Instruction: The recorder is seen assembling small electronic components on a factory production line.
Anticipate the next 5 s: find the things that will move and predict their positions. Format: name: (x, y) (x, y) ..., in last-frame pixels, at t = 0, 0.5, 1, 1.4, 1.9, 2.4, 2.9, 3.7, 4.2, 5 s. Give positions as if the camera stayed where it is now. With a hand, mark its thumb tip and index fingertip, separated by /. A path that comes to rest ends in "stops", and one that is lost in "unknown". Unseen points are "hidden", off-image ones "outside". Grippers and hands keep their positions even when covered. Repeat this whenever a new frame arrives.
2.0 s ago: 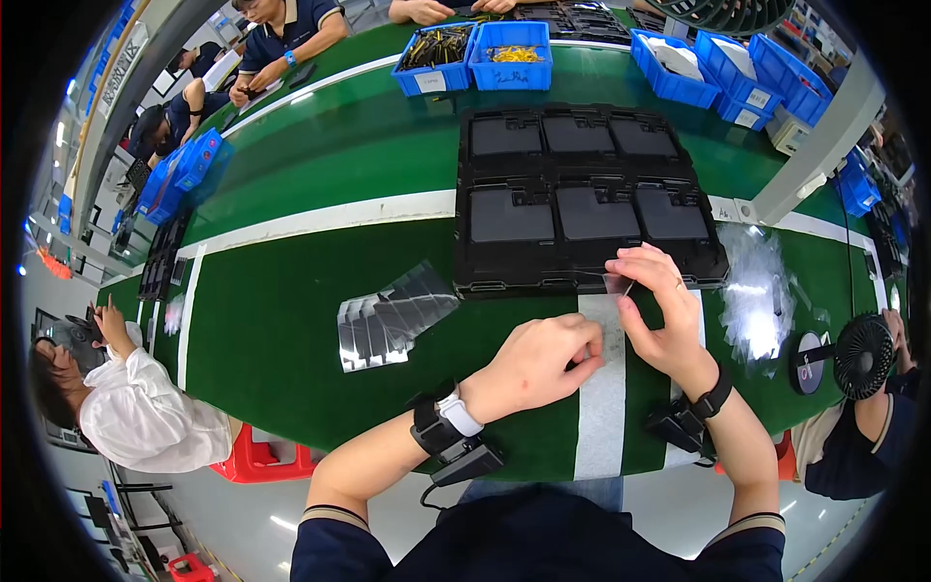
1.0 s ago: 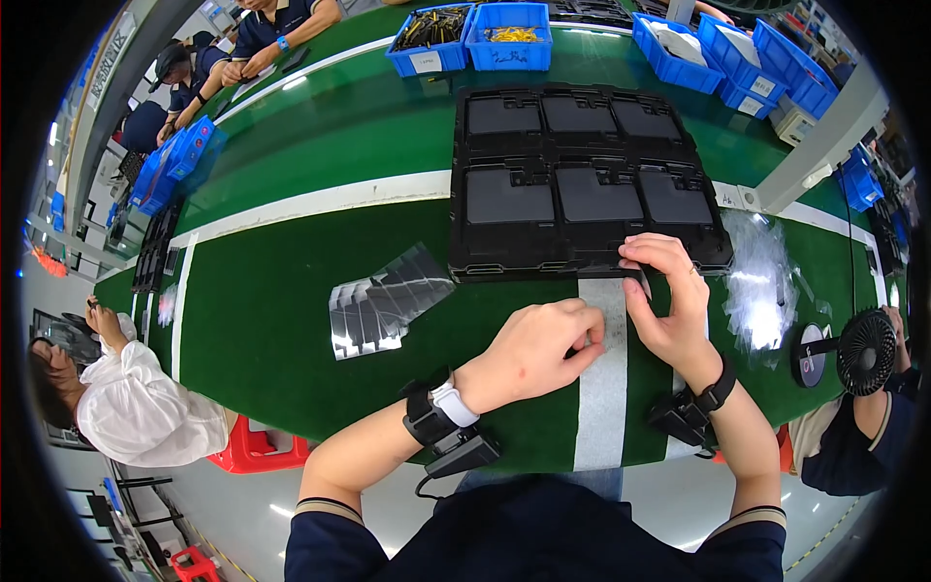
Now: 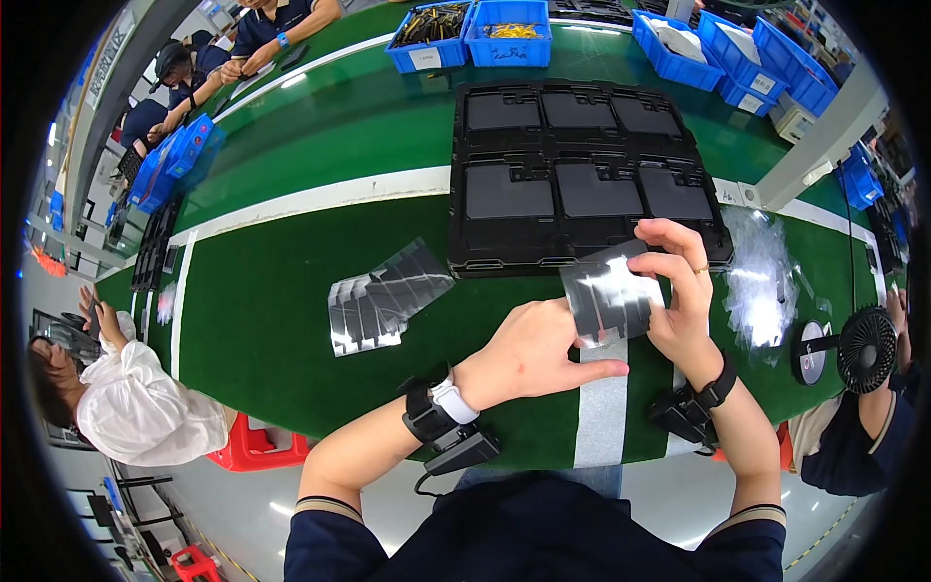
black die-cut film sheet on glossy clear backing: (611, 295) (617, 315) (596, 281) (595, 311) (599, 341) (593, 357) stops
small clear liner strip: hidden hidden hidden hidden (637, 249) (625, 273) (601, 355) hidden hidden (548, 384)
left hand: (618, 368)/(594, 334) (611, 321)/(603, 285) (572, 280)/(570, 261) (586, 293)/(596, 269) (591, 315)/(601, 294) (589, 342)/(593, 332) (581, 351)/(591, 330) (589, 350)/(589, 335) (578, 367)/(590, 332) (583, 371)/(591, 333)
right hand: (637, 270)/(631, 260) (629, 288)/(620, 291) (640, 276)/(623, 265) (606, 290)/(612, 271) (648, 249)/(647, 246) (633, 271)/(630, 263) (605, 344)/(606, 338) (573, 395)/(558, 392) (571, 388)/(560, 386) (564, 394)/(561, 394)

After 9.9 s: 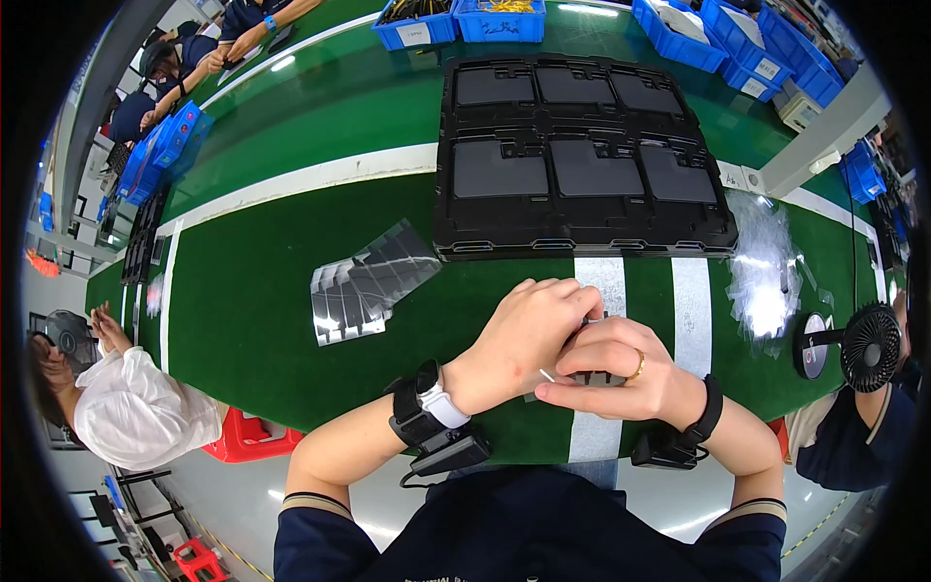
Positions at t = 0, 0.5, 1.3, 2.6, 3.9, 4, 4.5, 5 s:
left hand: (575, 360)/(588, 319) (572, 362)/(586, 319) (568, 357)/(585, 319) (589, 356)/(582, 326) (584, 342)/(581, 324) stops
right hand: (557, 388)/(548, 389) (556, 387)/(541, 389) (558, 386)/(545, 386) (557, 372)/(544, 351) (560, 372)/(540, 366) (560, 375)/(543, 372) (563, 368)/(545, 353) (559, 372)/(542, 352)

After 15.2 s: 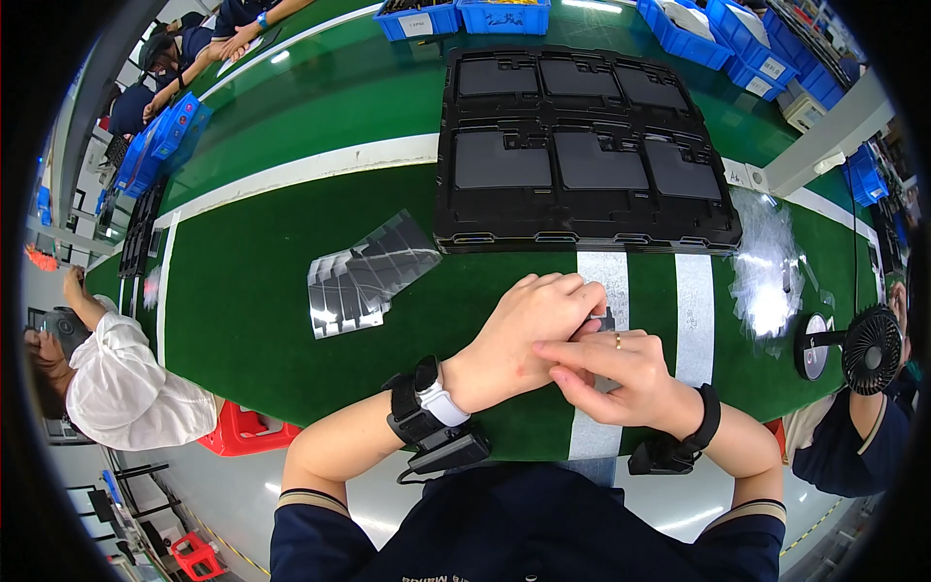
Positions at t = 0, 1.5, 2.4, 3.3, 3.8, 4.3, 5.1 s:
right hand: (560, 368)/(539, 350) (566, 368)/(539, 363) (560, 373)/(535, 367) (548, 376)/(534, 366) (541, 391)/(534, 379) stops

